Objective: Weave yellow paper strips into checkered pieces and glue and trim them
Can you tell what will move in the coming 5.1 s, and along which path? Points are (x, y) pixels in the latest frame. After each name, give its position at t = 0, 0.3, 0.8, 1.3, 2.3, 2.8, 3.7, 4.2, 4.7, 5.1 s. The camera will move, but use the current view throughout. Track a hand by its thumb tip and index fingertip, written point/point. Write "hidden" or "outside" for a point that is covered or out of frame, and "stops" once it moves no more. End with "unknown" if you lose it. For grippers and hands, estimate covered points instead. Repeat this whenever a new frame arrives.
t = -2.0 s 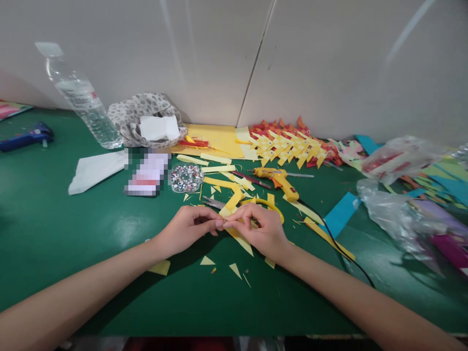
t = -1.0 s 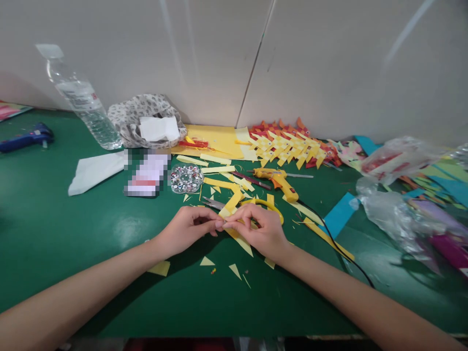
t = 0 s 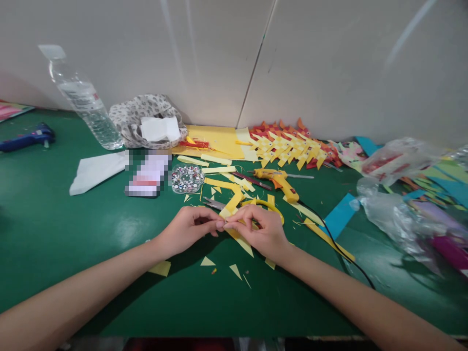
left hand: (223, 223)/(225, 228) (223, 224)/(226, 228) (224, 224)/(225, 228) (224, 224)/(226, 228) (222, 225)/(224, 229) (221, 224)/(223, 228) (222, 227)/(224, 230) (206, 209)/(207, 208) (206, 209)/(212, 206) (223, 228)/(217, 221)
right hand: (230, 223)/(251, 232) (230, 224)/(252, 233) (231, 222)/(252, 232) (233, 223)/(251, 234) (232, 223)/(248, 236) (230, 223)/(244, 236) (231, 232)/(235, 241) (244, 207)/(261, 216) (232, 218)/(243, 224) (236, 215)/(249, 220)

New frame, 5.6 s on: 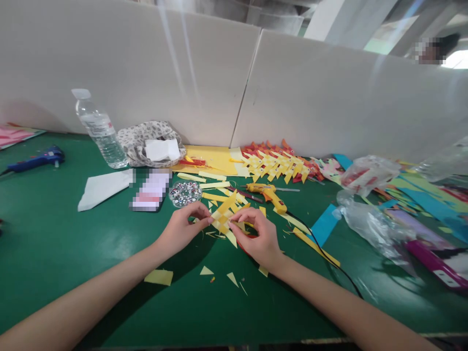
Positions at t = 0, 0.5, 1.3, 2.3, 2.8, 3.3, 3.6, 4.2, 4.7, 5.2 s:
yellow checkered woven paper piece: (226, 217) (228, 216) (230, 220) (228, 221) (233, 222) (230, 222) (229, 220) (241, 230) (194, 147) (194, 147)
left hand: (212, 218)/(209, 219) (219, 228)/(215, 221) (221, 231)/(209, 228) (221, 232)/(206, 228) (219, 229)/(198, 224) (218, 224)/(202, 218) (221, 229)/(205, 225) (215, 226)/(211, 225) (208, 227)/(212, 245) (200, 208)/(203, 234)
right hand: (234, 225)/(241, 223) (231, 227)/(235, 225) (225, 232)/(227, 228) (224, 238)/(222, 235) (244, 204)/(250, 195) (238, 213)/(247, 202) (236, 221)/(242, 204) (252, 238)/(261, 238) (229, 186)/(229, 183) (219, 190)/(209, 184)

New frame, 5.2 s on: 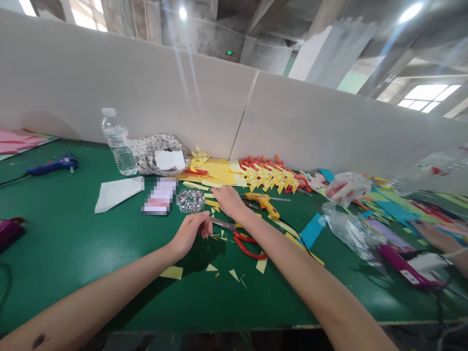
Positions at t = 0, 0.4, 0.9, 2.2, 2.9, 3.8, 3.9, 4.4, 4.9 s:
pale yellow paper strip: hidden hidden (225, 204) (191, 211) (190, 201) (193, 198) (193, 199) (195, 206) (194, 224)
golden yellow folded paper strip: (212, 204) (212, 204) (212, 204) (212, 204) (212, 204) (212, 204) (212, 204) (228, 184) (200, 192)
pale yellow folded paper strip: hidden hidden hidden (216, 216) (223, 193) (221, 197) (227, 198) (227, 198) hidden
left hand: (209, 212)/(210, 233) (212, 214)/(211, 220) (212, 214)/(212, 207) (189, 190)/(182, 192) (191, 195)/(188, 194) (193, 197)/(189, 192) (192, 196)/(188, 192) (196, 196)/(193, 196) (206, 208)/(205, 208)
right hand: (220, 198)/(212, 192) (226, 198)/(220, 191) (225, 188)/(225, 178) (244, 178)/(233, 192) (224, 197)/(224, 199) (218, 200)/(218, 199) (207, 212)/(213, 212) (224, 190)/(226, 189) (208, 203)/(208, 202)

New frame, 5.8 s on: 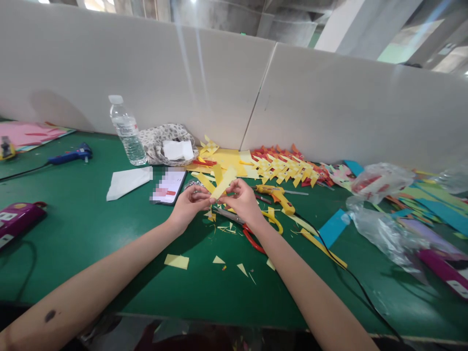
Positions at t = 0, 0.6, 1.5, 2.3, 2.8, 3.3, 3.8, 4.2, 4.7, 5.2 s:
pale yellow paper strip: (224, 183) (221, 182) (228, 182) (227, 181) (227, 184) (226, 183) (213, 175) (212, 174) (209, 173) (202, 168)
golden yellow folded paper strip: (205, 182) (207, 181) (204, 190) (203, 185) (201, 186) (202, 184) (191, 180) (189, 179) (188, 179) (181, 177)
pale yellow folded paper strip: (228, 188) (228, 188) (228, 188) (228, 188) (228, 188) (228, 188) (228, 188) (222, 198) (218, 191) (208, 200)
left hand: (216, 200)/(207, 194) (214, 199)/(209, 190) (211, 191)/(205, 194) (207, 188)/(204, 189) (214, 193)/(209, 197) (215, 200)/(209, 195) (208, 191)/(201, 191) (207, 191)/(201, 190) (202, 187)/(197, 188) (198, 184)/(192, 185)
right hand: (218, 196)/(231, 190) (217, 200)/(229, 192) (220, 194)/(228, 186) (220, 194)/(221, 176) (218, 194)/(220, 179) (220, 192)/(222, 176) (239, 190)/(233, 183) (230, 199)/(228, 191) (225, 196)/(224, 194) (205, 212)/(206, 211)

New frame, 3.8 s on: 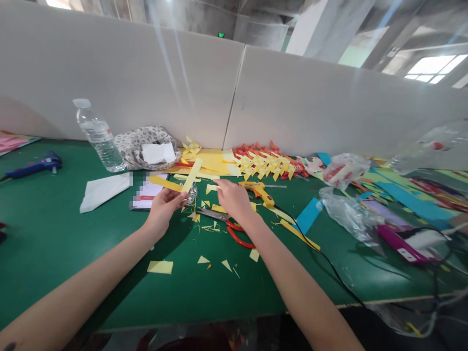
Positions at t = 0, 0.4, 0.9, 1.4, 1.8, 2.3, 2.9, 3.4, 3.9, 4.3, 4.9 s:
pale yellow paper strip: (192, 175) (191, 175) (188, 175) (181, 170) (181, 169) (172, 170) (184, 174) (192, 181) (187, 179) (191, 179) (201, 175)
golden yellow folded paper strip: (166, 183) (166, 183) (163, 182) (154, 180) (154, 180) (148, 183) (170, 183) (172, 184) (166, 183) (169, 184) (172, 184)
pale yellow folded paper strip: (212, 188) (205, 197) (201, 191) (191, 201) (183, 209) (189, 211) (211, 191) (207, 187) (189, 201) (179, 185) (187, 180)
left hand: (188, 192)/(182, 193) (187, 193)/(182, 192) (182, 189)/(178, 190) (177, 186)/(172, 187) (177, 186)/(171, 187) (169, 186)/(165, 186) (181, 191)/(181, 190) (184, 196)/(185, 190) (180, 195)/(179, 191) (183, 197)/(183, 191) (188, 194)/(186, 192)
right hand: (220, 189)/(214, 182) (212, 198)/(211, 190) (207, 195)/(206, 194) (187, 213)/(189, 212) (192, 212)/(192, 214) (184, 210)/(182, 213) (214, 181)/(214, 184) (204, 184)/(207, 187) (187, 202)/(197, 191) (201, 189)/(203, 190) (194, 195)/(195, 194)

